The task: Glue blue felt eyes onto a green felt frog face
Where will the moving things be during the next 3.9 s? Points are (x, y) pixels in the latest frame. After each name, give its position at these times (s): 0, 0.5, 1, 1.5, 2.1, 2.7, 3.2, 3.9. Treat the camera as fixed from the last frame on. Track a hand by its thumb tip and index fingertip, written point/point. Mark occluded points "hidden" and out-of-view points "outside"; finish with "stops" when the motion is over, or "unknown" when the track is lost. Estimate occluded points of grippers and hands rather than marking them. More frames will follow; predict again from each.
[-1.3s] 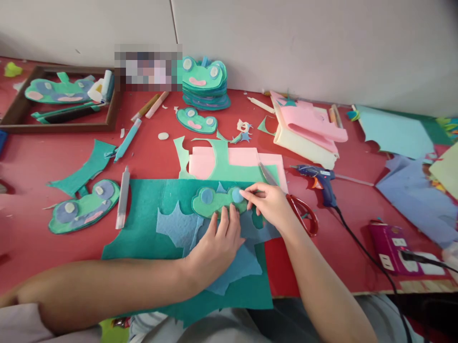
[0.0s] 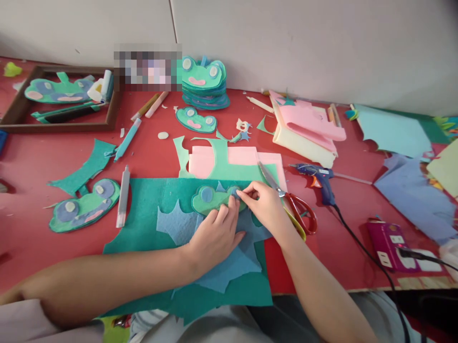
left hand: (243, 230)/(240, 203) (243, 228)/(238, 202) (243, 229)/(239, 202) (243, 228)/(240, 201) (243, 227)/(239, 201) (243, 226)/(239, 199) (243, 225)/(242, 197) (247, 241)/(252, 206)
right hand: (240, 191)/(246, 198) (239, 191)/(246, 198) (239, 191)/(247, 197) (239, 191)/(247, 198) (239, 190)/(246, 198) (243, 185)/(247, 195) (250, 182)/(243, 186) (249, 183)/(243, 185)

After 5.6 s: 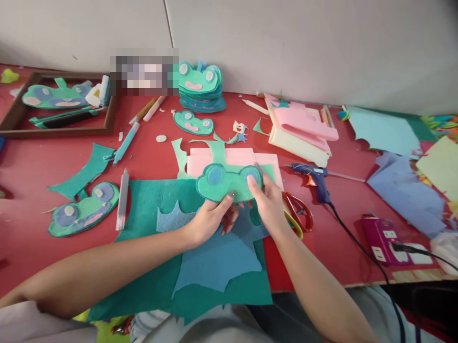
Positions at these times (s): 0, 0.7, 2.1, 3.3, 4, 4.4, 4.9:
green felt frog face: (230, 185) (228, 185) (213, 188) (214, 187) (214, 189) stops
blue felt eye: (251, 176) (249, 176) (232, 175) (233, 175) (230, 178) (230, 178) (234, 179)
left hand: (237, 194)/(242, 208) (235, 193)/(233, 214) (201, 174)/(201, 177) (201, 176)/(202, 178) (202, 176)/(202, 180) stops

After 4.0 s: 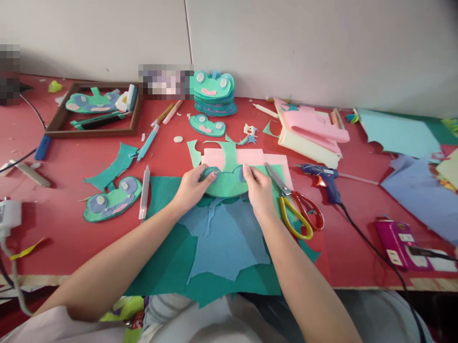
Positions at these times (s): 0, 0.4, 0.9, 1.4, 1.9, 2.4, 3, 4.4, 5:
right hand: (246, 166)/(253, 183) (256, 164)/(253, 183) (237, 170)/(252, 187) (236, 171)/(252, 188) (237, 170)/(251, 187) (243, 167)/(235, 175) (265, 159)/(242, 163) (320, 200)/(289, 223) (281, 158)/(267, 175)

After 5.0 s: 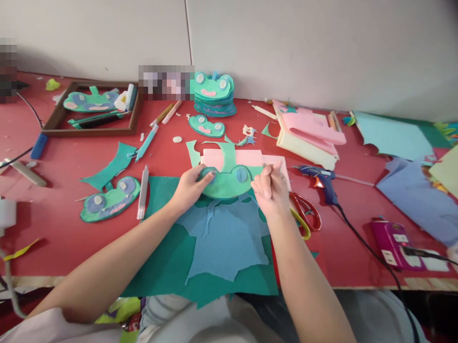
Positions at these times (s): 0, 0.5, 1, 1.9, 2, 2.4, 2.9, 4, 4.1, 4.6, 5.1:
right hand: (279, 159)/(266, 176) (299, 157)/(270, 180) (263, 160)/(259, 159) (235, 173)/(237, 180) (235, 173)/(237, 180) (238, 171)/(238, 178) (247, 167)/(251, 182) (242, 169)/(248, 184) (242, 169)/(248, 184) (244, 169)/(247, 183) (233, 174)/(239, 179)

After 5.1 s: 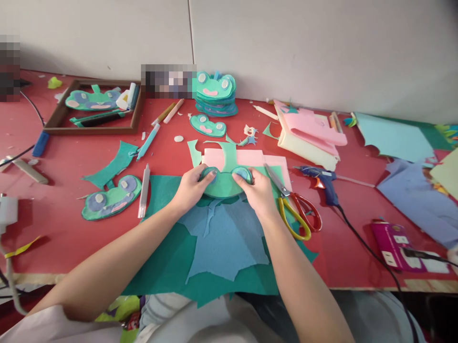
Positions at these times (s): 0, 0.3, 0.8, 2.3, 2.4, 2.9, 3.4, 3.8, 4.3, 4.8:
green felt frog face: (226, 185) (226, 185) (226, 184) (230, 191) (229, 191) (229, 191) (230, 191) (229, 190) (226, 181) (230, 171)
blue felt eye: (243, 174) (243, 172) (243, 173) (241, 184) (240, 184) (240, 183) (240, 184) (242, 184) (240, 172) (245, 163)
left hand: (216, 172)/(214, 177) (215, 172)/(214, 176) (216, 172)/(215, 175) (211, 185)/(207, 191) (211, 185)/(207, 192) (211, 186)/(205, 190) (214, 184)/(212, 184) (212, 182)/(210, 182) (204, 169)/(205, 173) (208, 172)/(206, 177)
right hand: (234, 174)/(240, 179) (237, 172)/(243, 182) (237, 172)/(242, 181) (244, 177)/(243, 175) (243, 178)/(243, 176) (244, 178)/(244, 177) (243, 178)/(243, 177) (248, 175)/(245, 175) (247, 172)/(248, 171) (248, 171)/(251, 164)

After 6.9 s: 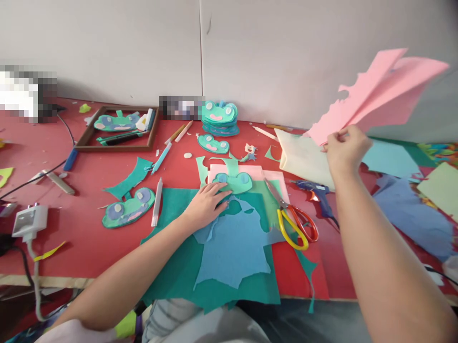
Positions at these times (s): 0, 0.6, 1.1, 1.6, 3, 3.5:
pink felt sheet with cutouts: (376, 95) (369, 131) (383, 79) (258, 181) (239, 237) (238, 246)
left hand: (227, 202)/(233, 192) (229, 203)/(233, 192) (228, 203)/(234, 192) (202, 178)/(230, 181) unknown
right hand: (336, 135)/(334, 136) (342, 161)/(349, 166) (389, 121)/(396, 118) (293, 208)/(301, 215) (274, 232)/(278, 211) (271, 237)/(271, 215)

